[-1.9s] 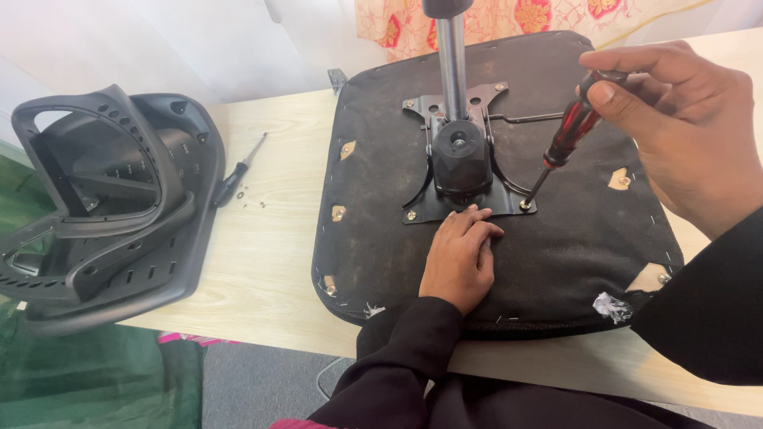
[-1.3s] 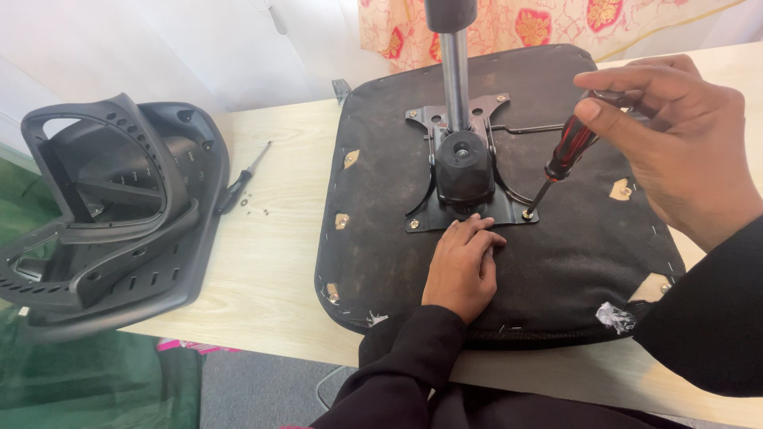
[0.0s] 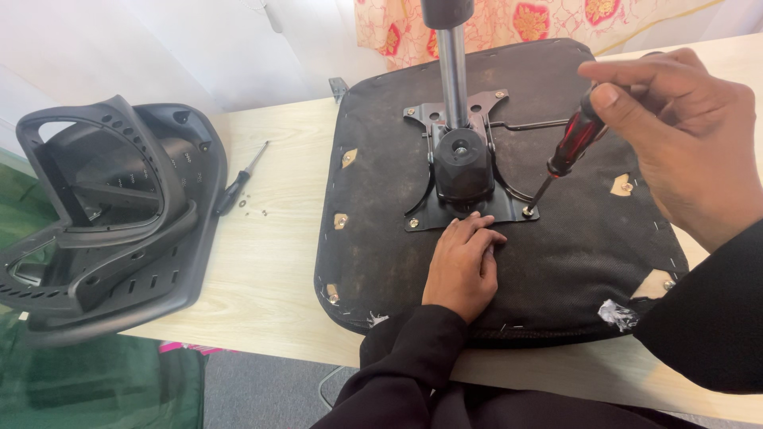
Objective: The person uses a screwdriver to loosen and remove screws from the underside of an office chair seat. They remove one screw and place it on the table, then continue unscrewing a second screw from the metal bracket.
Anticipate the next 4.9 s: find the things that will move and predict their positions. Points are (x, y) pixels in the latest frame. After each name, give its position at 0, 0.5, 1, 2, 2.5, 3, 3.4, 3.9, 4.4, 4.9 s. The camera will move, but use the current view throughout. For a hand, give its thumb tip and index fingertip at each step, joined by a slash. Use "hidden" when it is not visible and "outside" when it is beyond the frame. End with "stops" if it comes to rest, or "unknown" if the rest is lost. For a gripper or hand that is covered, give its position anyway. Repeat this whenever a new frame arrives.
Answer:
red and black screwdriver: (570, 145) (571, 145) (574, 146) (574, 147) (575, 148) (572, 149) (568, 150) (575, 144) (579, 146) (587, 143)
right hand: (602, 100)/(595, 78) (628, 90)/(606, 74) (620, 94)/(612, 67) (607, 92)/(606, 68) (605, 93)/(599, 68) (609, 96)/(597, 74) (585, 108)/(593, 76) (617, 98)/(603, 75) (605, 94)/(608, 76) (659, 80)/(640, 63)

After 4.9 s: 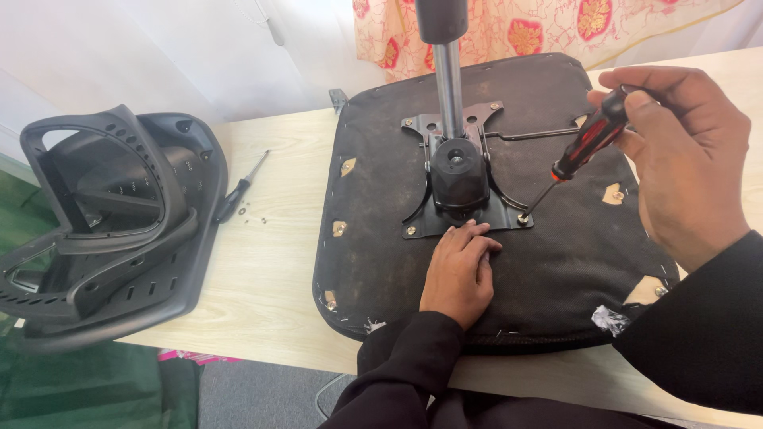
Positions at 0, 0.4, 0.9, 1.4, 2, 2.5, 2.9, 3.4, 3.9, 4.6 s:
right hand: (641, 95)/(623, 79) (633, 99)/(624, 85) (648, 99)/(633, 82) (627, 104)/(622, 79) (607, 112)/(611, 91) (646, 109)/(638, 82) (644, 108)/(627, 87) (629, 111)/(631, 84) (630, 121)/(625, 98) (644, 118)/(638, 93)

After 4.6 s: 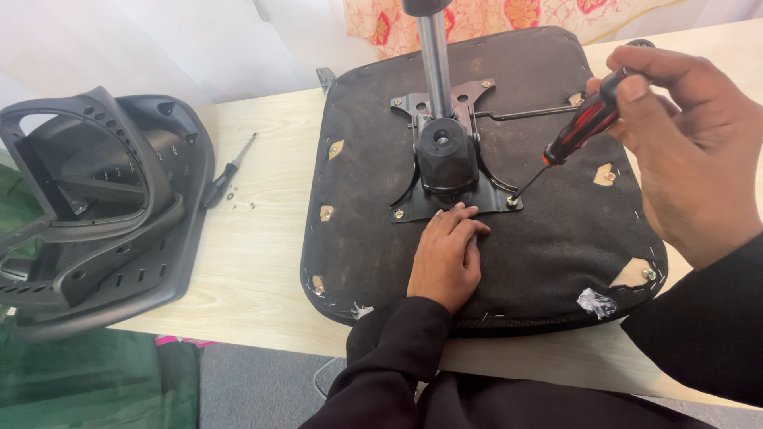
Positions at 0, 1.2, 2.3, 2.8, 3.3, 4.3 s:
right hand: (632, 92)/(626, 66) (630, 86)/(618, 74) (643, 81)/(639, 52) (620, 85)/(634, 66) (640, 72)/(621, 61) (619, 84)/(621, 61)

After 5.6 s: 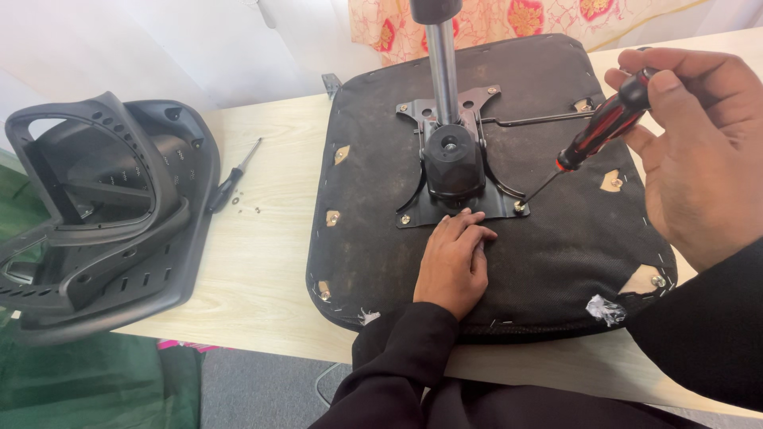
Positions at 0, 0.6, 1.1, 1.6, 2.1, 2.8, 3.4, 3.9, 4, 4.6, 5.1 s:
left hand: (479, 243)/(489, 236) (480, 243)/(489, 237) (479, 242)/(489, 235) (479, 243)/(488, 236) (480, 241)/(486, 228) stops
right hand: (663, 79)/(660, 61) (667, 81)/(658, 62) (641, 93)/(647, 70) (671, 87)/(652, 65) (661, 83)/(645, 66) (663, 81)/(647, 65) (645, 93)/(649, 74) (661, 90)/(655, 63) (659, 91)/(653, 65) (656, 87)/(643, 56) (645, 90)/(644, 68)

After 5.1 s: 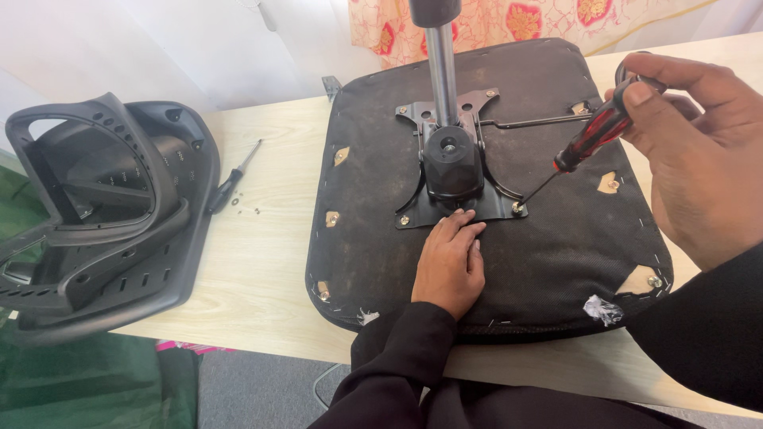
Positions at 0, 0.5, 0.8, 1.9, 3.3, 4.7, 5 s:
right hand: (639, 94)/(638, 72) (656, 94)/(666, 68) (642, 93)/(651, 67) (645, 94)/(661, 57) (626, 95)/(624, 69) (619, 97)/(626, 70) (634, 87)/(626, 63)

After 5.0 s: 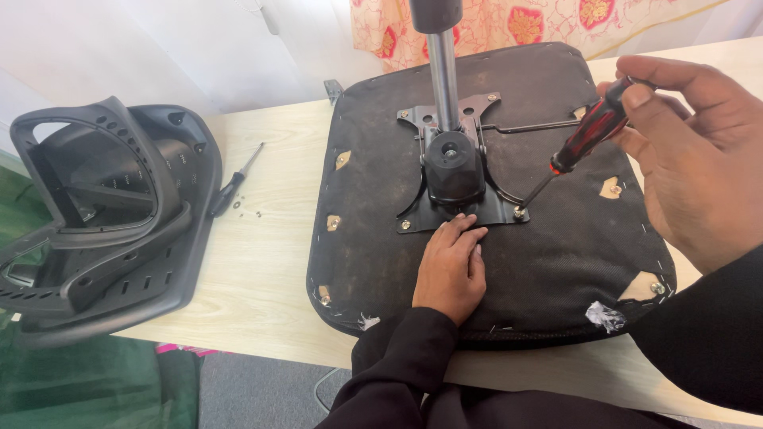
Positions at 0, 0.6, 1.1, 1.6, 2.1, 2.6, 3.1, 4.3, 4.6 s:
right hand: (637, 93)/(628, 68) (635, 88)/(633, 71) (635, 96)/(636, 67) (653, 88)/(656, 59) (655, 85)/(642, 68) (625, 98)/(629, 72) (639, 92)/(632, 61) (637, 97)/(632, 77) (658, 86)/(637, 73)

